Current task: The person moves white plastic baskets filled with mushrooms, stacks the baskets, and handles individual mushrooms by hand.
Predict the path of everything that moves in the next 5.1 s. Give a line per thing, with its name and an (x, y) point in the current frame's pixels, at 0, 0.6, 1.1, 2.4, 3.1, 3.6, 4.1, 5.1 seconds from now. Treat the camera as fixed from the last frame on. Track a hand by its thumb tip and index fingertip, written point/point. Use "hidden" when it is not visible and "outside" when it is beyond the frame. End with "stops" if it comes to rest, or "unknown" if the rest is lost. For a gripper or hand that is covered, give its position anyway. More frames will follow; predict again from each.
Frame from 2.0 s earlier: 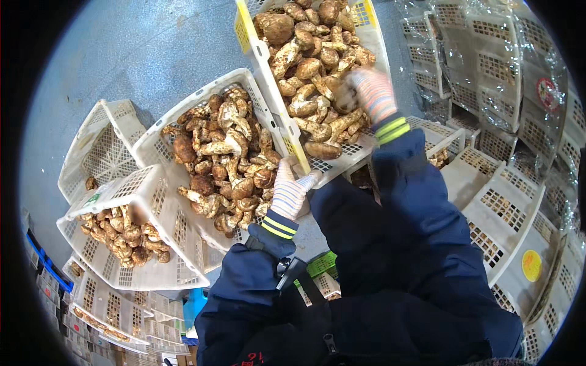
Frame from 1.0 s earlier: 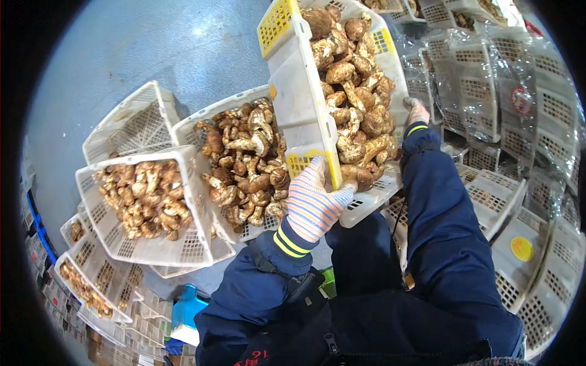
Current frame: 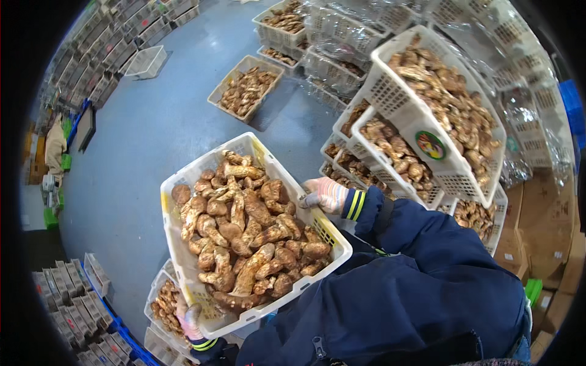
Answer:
white mushroom basket with yellow corners: (249, 233) (459, 162) (551, 209) (513, 211) stops
left hand: (196, 310)/(191, 285) outside/(260, 354) unknown
right hand: (300, 203)/(297, 202) (559, 221)/(560, 194) unknown

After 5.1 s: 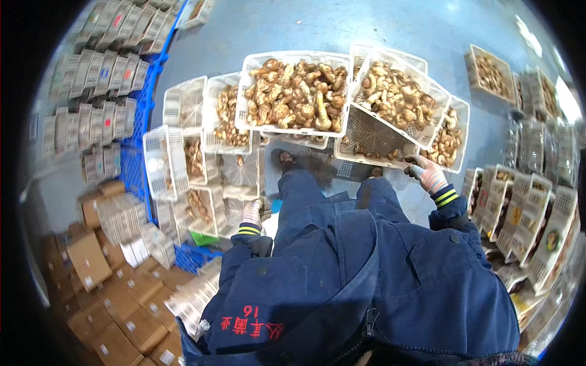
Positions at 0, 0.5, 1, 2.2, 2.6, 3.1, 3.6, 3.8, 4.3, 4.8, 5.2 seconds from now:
empty white plastic basket: (188, 309) (188, 309) (188, 309) (188, 309) (188, 309) (188, 309) (188, 309) (188, 309) (221, 338) (221, 337) (219, 333)
left hand: (258, 199)/(262, 200) (245, 143)/(246, 147) (286, 136)/(285, 140) (312, 118)/(309, 122) (308, 107)/(308, 111) (205, 173)/(208, 174) (219, 312)/(228, 312) (210, 334)/(220, 329) (224, 334)/(231, 329) (228, 332)/(232, 333) (224, 328)/(231, 325)
right hand: (408, 169)/(405, 161) (345, 185)/(346, 179) (378, 201)/(378, 198) (377, 221)/(376, 218) (326, 251)/(325, 252) (391, 213)/(388, 212) (313, 151)/(313, 150) (272, 167)/(273, 165) (241, 176)/(246, 175) (236, 179)/(240, 178) (232, 183)/(237, 182)

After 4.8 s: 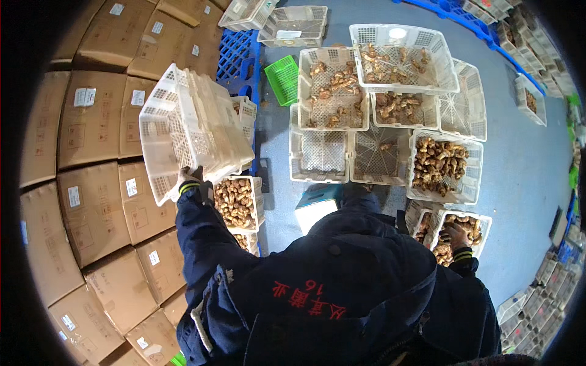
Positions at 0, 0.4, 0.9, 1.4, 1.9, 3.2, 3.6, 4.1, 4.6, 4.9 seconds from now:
empty white plastic basket: (168, 135) (172, 131) (148, 135) outside (512, 282) (372, 280) (375, 274) (379, 278) (380, 276) (385, 283)
left hand: (190, 165)/(190, 167) (195, 161)/(202, 163) (158, 184)/(164, 177) (213, 103)/(220, 91) (496, 251)/(500, 241) (432, 258)/(430, 254) (421, 259)/(418, 255) (416, 247)/(414, 245) (427, 243)/(426, 242) (423, 238)/(424, 236)
right hand: (447, 226)/(444, 223) (445, 220)/(441, 218) (434, 211)/(430, 209) (461, 207)/(466, 197) (479, 319)/(481, 303) (357, 291)/(353, 290) (373, 274)/(369, 272) (398, 258)/(396, 259) (394, 251)/(395, 254) (400, 258)/(402, 260)

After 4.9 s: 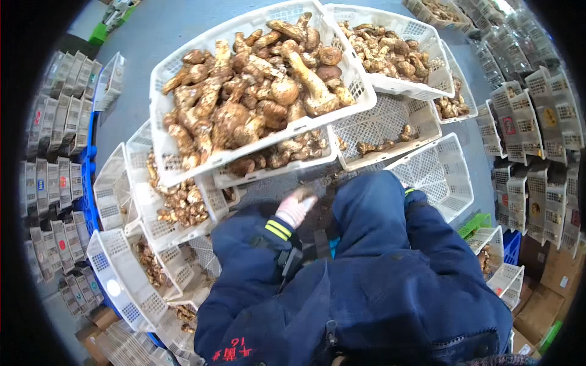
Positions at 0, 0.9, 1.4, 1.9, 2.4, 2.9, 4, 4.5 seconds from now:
empty white plastic basket: (432, 178) (445, 171) (445, 171) (445, 171) (445, 171) (434, 180) (446, 120) (60, 128)
red-labeled white basket of large mushrooms: (256, 96) (239, 78) (249, 82) (247, 82) (252, 82) stops
left hand: (314, 199)/(313, 193) (186, 197)/(201, 185) (193, 156)/(205, 148) (193, 155)/(203, 149) (299, 162)/(301, 165) (315, 164)/(315, 166) (353, 303)/(348, 245) (143, 252)/(145, 227)
right hand: (382, 188)/(385, 176) (345, 86)/(352, 78) (366, 83)/(365, 79) (420, 86)/(414, 90) (407, 93)/(402, 100) (435, 223)/(423, 222) (480, 208)/(474, 194) (372, 106)/(362, 86)

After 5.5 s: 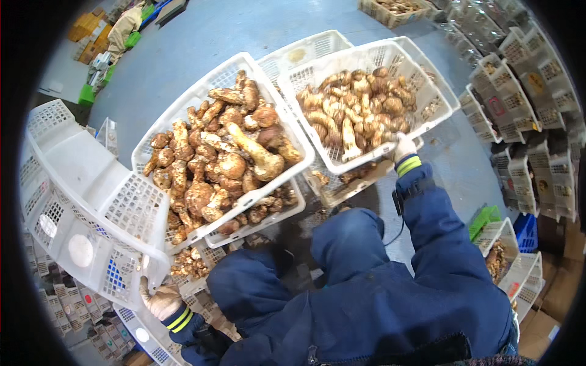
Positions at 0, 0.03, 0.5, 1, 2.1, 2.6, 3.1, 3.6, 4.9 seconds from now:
empty white plastic basket: (92, 206) (94, 208) (105, 211) (103, 204) (207, 136) (422, 219) (420, 110) (320, 62) (261, 127)
white basket of smaller mushrooms: (364, 105) (365, 112) (446, 190) (440, 209) (417, 203) stops
left hand: (142, 279)/(143, 267) (143, 279)/(142, 266) (148, 269)/(146, 256) (143, 268)/(144, 252) (232, 298)/(222, 267) (322, 346)/(323, 287) (245, 293)/(249, 271) (286, 250)/(289, 238) (219, 251)/(228, 237)
right hand: (396, 133)/(391, 134) (401, 142)/(397, 143) (454, 230)/(450, 231) (452, 240)/(451, 243) (438, 305)/(437, 227) (446, 253)/(443, 236) (448, 165)/(450, 162) (371, 78)/(376, 75) (360, 164)/(350, 140)

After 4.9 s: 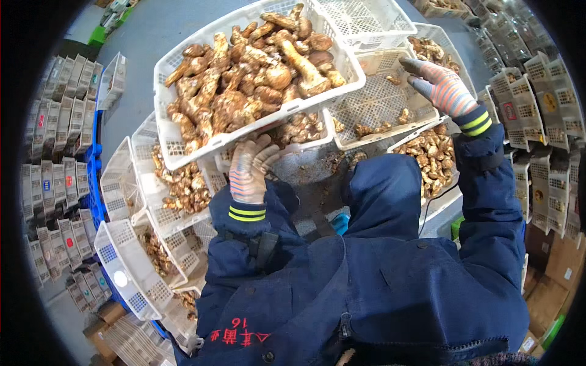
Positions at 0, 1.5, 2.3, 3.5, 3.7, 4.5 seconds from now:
large long-stemmed mushroom: (303, 68) (303, 68) (303, 68) (281, 142) (269, 201) (278, 145)
left hand: (246, 145)/(256, 137) (273, 218)/(292, 207) (301, 197)/(320, 188) (262, 212)/(306, 192) (249, 229)/(267, 197) (280, 197)/(274, 170)
right hand: (412, 81)/(405, 62) (298, 105)/(306, 74) (291, 103)/(306, 65) (283, 191)/(281, 155) (305, 254)/(276, 243) (309, 225)/(304, 188)

